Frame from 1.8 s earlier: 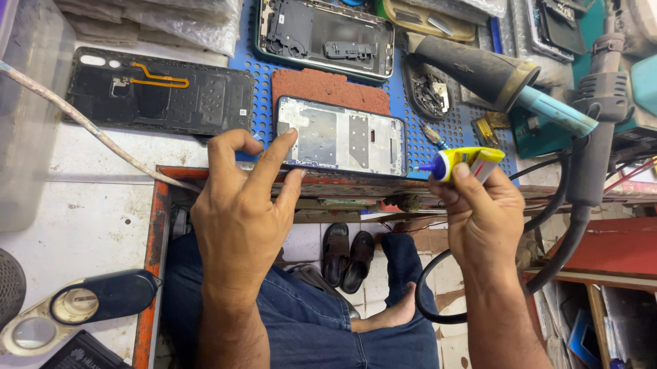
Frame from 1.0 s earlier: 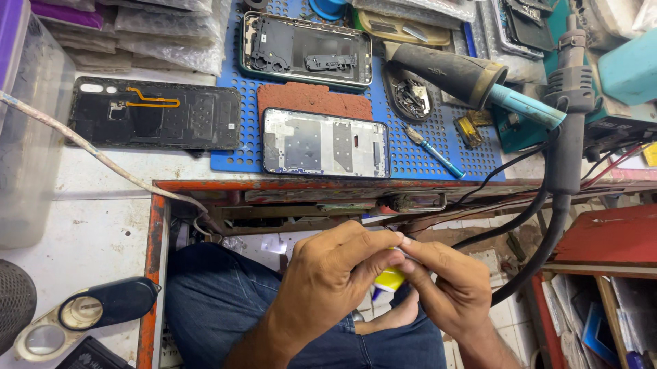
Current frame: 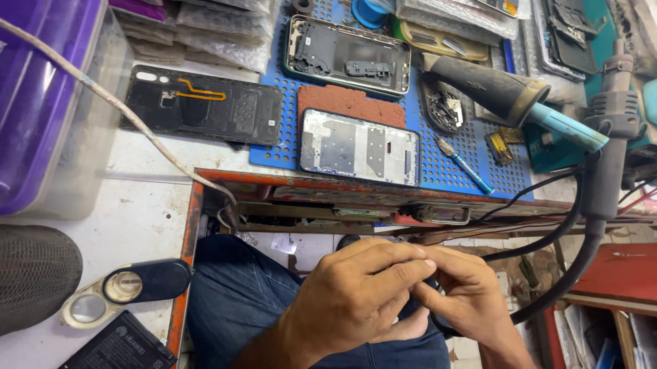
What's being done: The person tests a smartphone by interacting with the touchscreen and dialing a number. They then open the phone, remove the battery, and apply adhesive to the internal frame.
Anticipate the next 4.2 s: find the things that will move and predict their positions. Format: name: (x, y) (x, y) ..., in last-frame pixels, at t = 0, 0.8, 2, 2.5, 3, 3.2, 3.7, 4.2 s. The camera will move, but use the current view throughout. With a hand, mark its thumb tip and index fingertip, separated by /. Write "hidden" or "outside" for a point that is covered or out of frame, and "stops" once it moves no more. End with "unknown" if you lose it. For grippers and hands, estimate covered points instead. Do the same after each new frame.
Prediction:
yellow glue tube with blue nozzle: (387, 212) (335, 110) (331, 112) (330, 113) (332, 117) (330, 111) (332, 113) (333, 106)
left hand: (409, 290)/(422, 264) (346, 190)/(258, 131) (344, 188)/(262, 130) stops
right hand: (414, 286)/(410, 250) (336, 127)/(336, 104) (332, 128)/(334, 107) (332, 128)/(333, 106) (332, 131)/(334, 108) (333, 127)/(335, 106) (333, 126)/(336, 106) (333, 121)/(336, 100)

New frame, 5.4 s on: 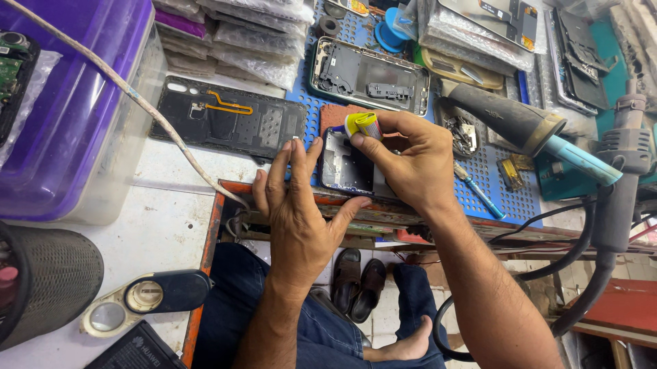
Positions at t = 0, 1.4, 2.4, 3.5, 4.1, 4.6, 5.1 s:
yellow glue tube with blue nozzle: (360, 125) (364, 128) (470, 171) (352, 206) (359, 202) (360, 200) (361, 192)
phone frame with silver inner plate: (372, 166) (372, 166) (372, 166) (355, 156) (357, 150) stops
left hand: (366, 202)/(295, 143) (367, 202)/(295, 142) (365, 210)/(317, 102) (393, 202)/(293, 197) (395, 203)/(298, 208) (393, 202)/(301, 202) (395, 204)/(301, 200)
right hand: (358, 138)/(362, 119) (361, 139)/(364, 115) (458, 184)/(469, 170) (354, 219)/(354, 191) (355, 216)/(362, 189) (358, 215)/(365, 188) (359, 206)/(365, 181)

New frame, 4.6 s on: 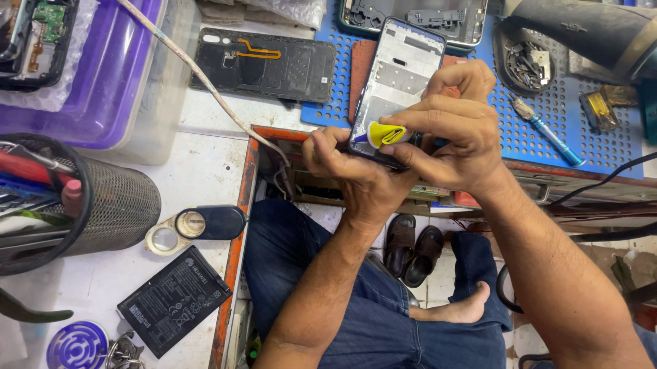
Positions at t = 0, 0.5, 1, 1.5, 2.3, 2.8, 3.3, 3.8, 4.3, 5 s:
yellow glue tube with blue nozzle: (384, 134) (386, 126) (388, 124) (390, 124) (396, 110) (396, 111) (401, 101) (401, 97) (402, 97) (405, 102)
phone frame with silver inner plate: (396, 92) (396, 94) (397, 94) (399, 95) (397, 95) (398, 94) (397, 97) (398, 98) (397, 99) (389, 124)
left hand: (427, 141)/(319, 133) (430, 143)/(321, 132) (429, 141)/(323, 132) (428, 142)/(325, 132) (434, 141)/(323, 131) (437, 142)/(325, 131) (435, 138)/(325, 131) (437, 141)/(325, 131) (437, 143)/(326, 131) (419, 163)/(324, 157)
right hand: (383, 151)/(388, 120) (385, 142)/(388, 114) (387, 141)/(391, 114) (387, 141)/(394, 113) (390, 129)/(400, 99) (392, 129)/(400, 102) (395, 119)/(403, 92) (395, 115)/(403, 89) (394, 115)/(404, 88) (399, 118)/(406, 90)

